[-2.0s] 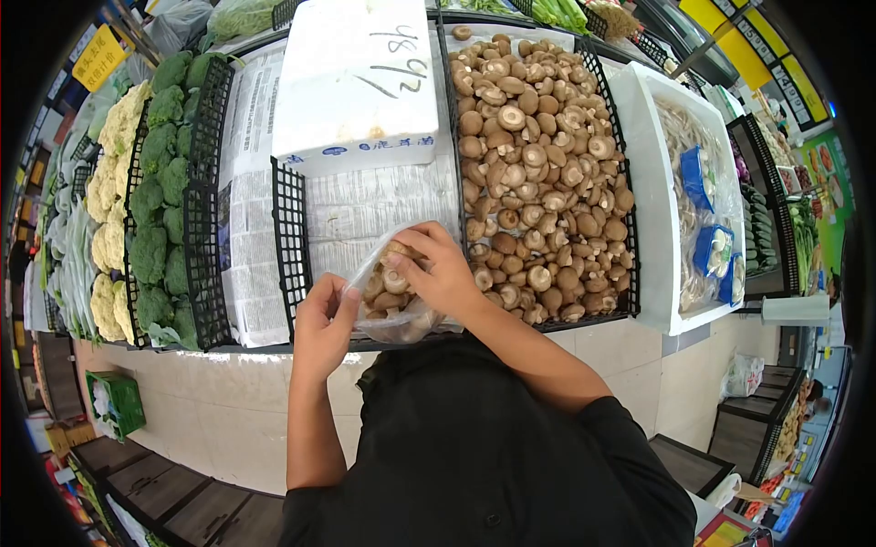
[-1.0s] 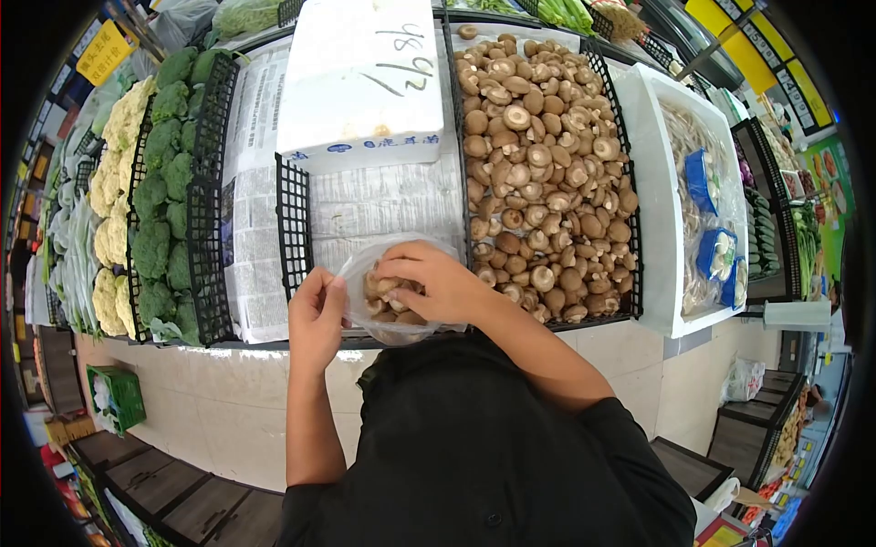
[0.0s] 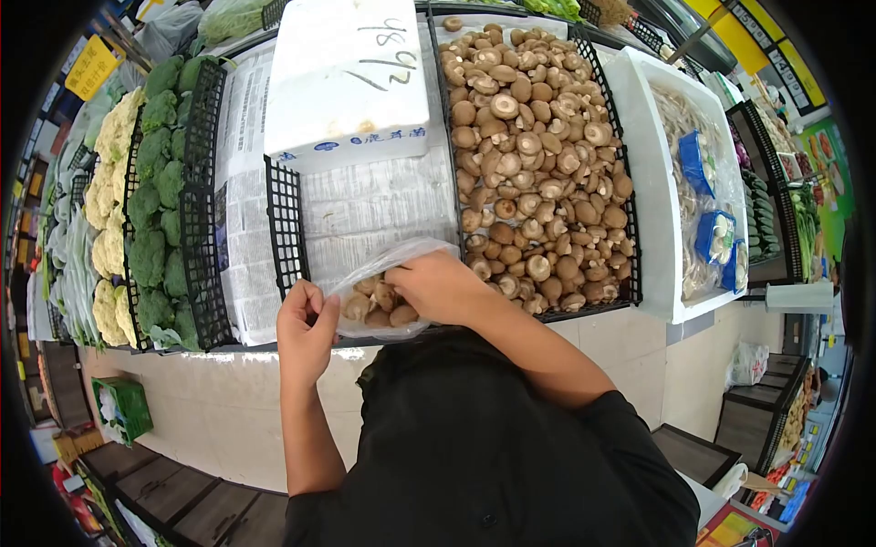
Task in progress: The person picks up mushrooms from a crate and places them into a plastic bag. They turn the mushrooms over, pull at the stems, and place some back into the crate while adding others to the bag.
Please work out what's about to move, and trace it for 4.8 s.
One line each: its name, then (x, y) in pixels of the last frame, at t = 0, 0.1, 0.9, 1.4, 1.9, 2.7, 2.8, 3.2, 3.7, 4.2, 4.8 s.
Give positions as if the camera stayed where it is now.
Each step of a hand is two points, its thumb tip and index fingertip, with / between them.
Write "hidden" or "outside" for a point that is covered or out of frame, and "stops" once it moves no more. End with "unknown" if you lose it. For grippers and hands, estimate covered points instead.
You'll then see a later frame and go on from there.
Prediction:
left hand: (335, 295)/(317, 312) (336, 295)/(317, 312) (358, 313)/(356, 317) (323, 286)/(329, 312) (335, 303)/(323, 332) (340, 296)/(336, 319) (347, 295)/(343, 316) (338, 290)/(348, 323) (322, 280)/(330, 316) (319, 288)/(331, 311) (332, 319)/(347, 338)
right hand: (400, 300)/(390, 287) (403, 301)/(395, 290) (447, 269)/(451, 250) (437, 268)/(443, 264) (525, 247)/(530, 231) (491, 215)/(492, 192) (492, 220)/(494, 193) (457, 281)/(451, 260) (449, 275)/(438, 263) (510, 226)/(517, 195) (500, 228)/(498, 207)

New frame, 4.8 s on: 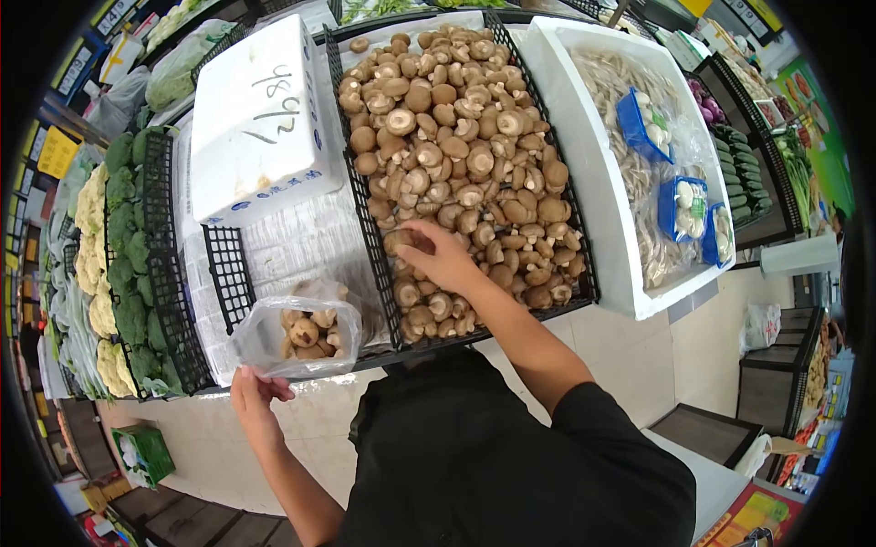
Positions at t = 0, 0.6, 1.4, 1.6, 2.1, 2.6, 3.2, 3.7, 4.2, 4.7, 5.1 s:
clear plastic bag of mushrooms: (302, 335) (302, 335) (302, 335) (302, 335) (302, 335) (288, 334) (269, 335) (274, 334) (269, 335) (261, 328) (227, 339)
large brown shiitake mushroom: (418, 239) (455, 319) (403, 352) (349, 371) (284, 338) (254, 343) (268, 344) (297, 323) stops
left hand: (245, 366)/(263, 380) (457, 346)/(430, 310) (398, 368)/(392, 347) (323, 374)/(354, 369) (299, 390)/(285, 364) (279, 374)/(271, 357) (269, 370)/(265, 367) (271, 370)/(270, 371) (233, 349)/(223, 327) (233, 341)/(230, 323) (242, 342)/(237, 331)
right hand: (400, 253)/(402, 231) (501, 331)/(431, 277) (420, 369)/(402, 325) (377, 395)/(344, 338) (304, 364)/(273, 314) (276, 366)/(243, 316) (284, 364)/(265, 328) (299, 339)/(310, 318) (416, 239)/(427, 223) (469, 229)/(472, 219) (457, 251)/(453, 232)

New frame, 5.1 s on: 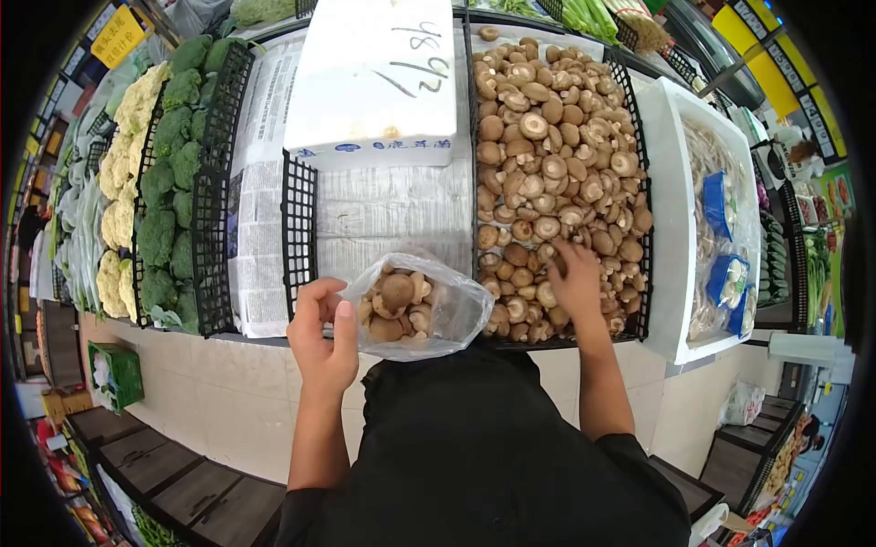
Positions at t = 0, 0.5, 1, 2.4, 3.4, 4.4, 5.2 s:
brown shiitake mushroom: hidden (549, 259) (490, 300) (471, 324) (469, 332) (432, 326) (420, 322)
left hand: (344, 302)/(339, 287) (340, 313)/(332, 295) (484, 339)/(477, 268) (469, 364)/(437, 316) (433, 331)/(431, 304) (340, 295)/(328, 294) (338, 293)/(334, 270)
right hand: (554, 264)/(556, 246) (554, 273)/(553, 252) (507, 303)/(504, 248) (472, 365)/(477, 305) (469, 361)/(470, 312) (431, 356)/(433, 309) (451, 333)/(456, 307)

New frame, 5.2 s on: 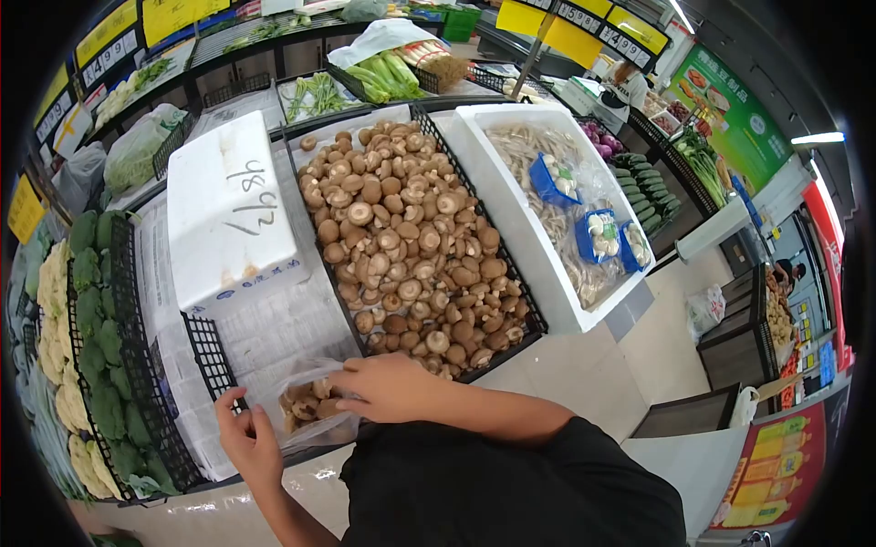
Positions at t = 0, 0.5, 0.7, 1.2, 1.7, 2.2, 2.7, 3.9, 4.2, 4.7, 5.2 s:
round brown shiitake mushroom: hidden hidden hidden hidden (405, 318) (371, 346) (322, 369) (303, 340) (303, 339) (305, 343) (309, 356)
left hand: (254, 408)/(244, 392) (306, 392)/(300, 377) (312, 376)/(306, 363) (311, 390)/(309, 381) (421, 344)/(385, 309) (382, 370)/(347, 317) (281, 407)/(255, 374) (256, 406)/(252, 408) (251, 402)/(248, 404) (252, 404)/(247, 406) (257, 408)/(250, 409)
right hand: (348, 406)/(343, 386) (462, 304)/(458, 283) (456, 285)/(454, 264) (427, 282)/(424, 261) (411, 334)/(414, 297) (391, 362)/(369, 317) (336, 397)/(316, 342) (307, 371)/(307, 303) (310, 372)/(306, 300) (314, 373)/(307, 304) (317, 387)/(310, 319)

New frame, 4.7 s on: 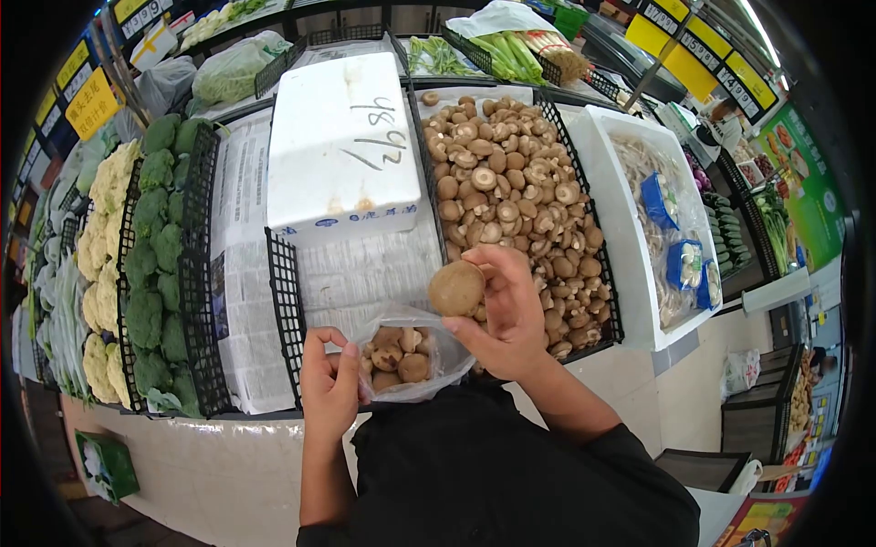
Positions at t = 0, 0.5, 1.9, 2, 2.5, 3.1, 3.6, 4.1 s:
clear plastic bag of mushrooms: (408, 356) (408, 358) (429, 357) (427, 357) (433, 374) stops
brown shiitake mushroom with pale stem: hidden hidden hidden hidden (503, 213) (430, 310) (430, 316) (439, 325)
left hand: (351, 343)/(342, 345) (355, 349)/(345, 349) (349, 346)/(340, 344) (346, 349)/(337, 344) (329, 333)/(321, 322) (436, 338)/(422, 282) (432, 339)/(424, 287) (419, 344)/(415, 310)
right hand: (450, 323)/(477, 247) (451, 339)/(481, 263) (515, 223)/(517, 191) (513, 222)/(511, 191) (504, 218)/(502, 198) (446, 298)/(410, 294) (440, 339)/(429, 287) (457, 339)/(425, 296)

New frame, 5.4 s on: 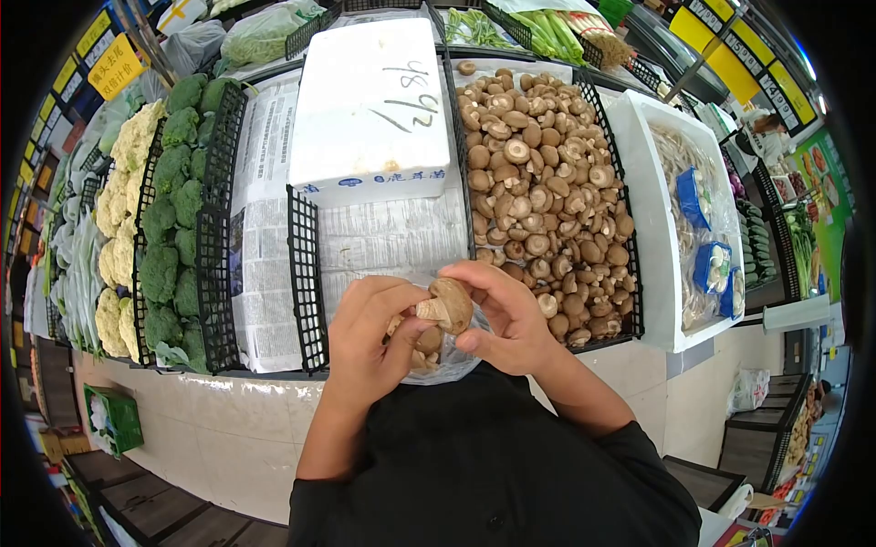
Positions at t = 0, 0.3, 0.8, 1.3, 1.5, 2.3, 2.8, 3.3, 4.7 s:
clear plastic bag of mushrooms: (435, 350) (435, 350) (435, 350) (411, 331) (415, 332) (440, 329) (453, 329) (448, 328) (444, 317)
brown shiitake mushroom with pale stem: (448, 305) (446, 300) (450, 294) (403, 334) hidden hidden hidden hidden hidden
left hand: (428, 316)/(423, 294) (417, 315)/(427, 299) (431, 323)/(414, 293) (371, 327)/(366, 321) (366, 318)/(368, 316) (365, 309)/(358, 307) (368, 315)/(363, 316) (365, 324)/(355, 317) (525, 309)/(530, 288)
right hand: (453, 344)/(444, 269) (464, 334)/(448, 260) (453, 329)/(454, 256) (414, 354)/(395, 322) (402, 360)/(384, 330) (519, 329)/(511, 303) (511, 346)/(501, 324) (513, 337)/(505, 312) (556, 339)/(540, 254)

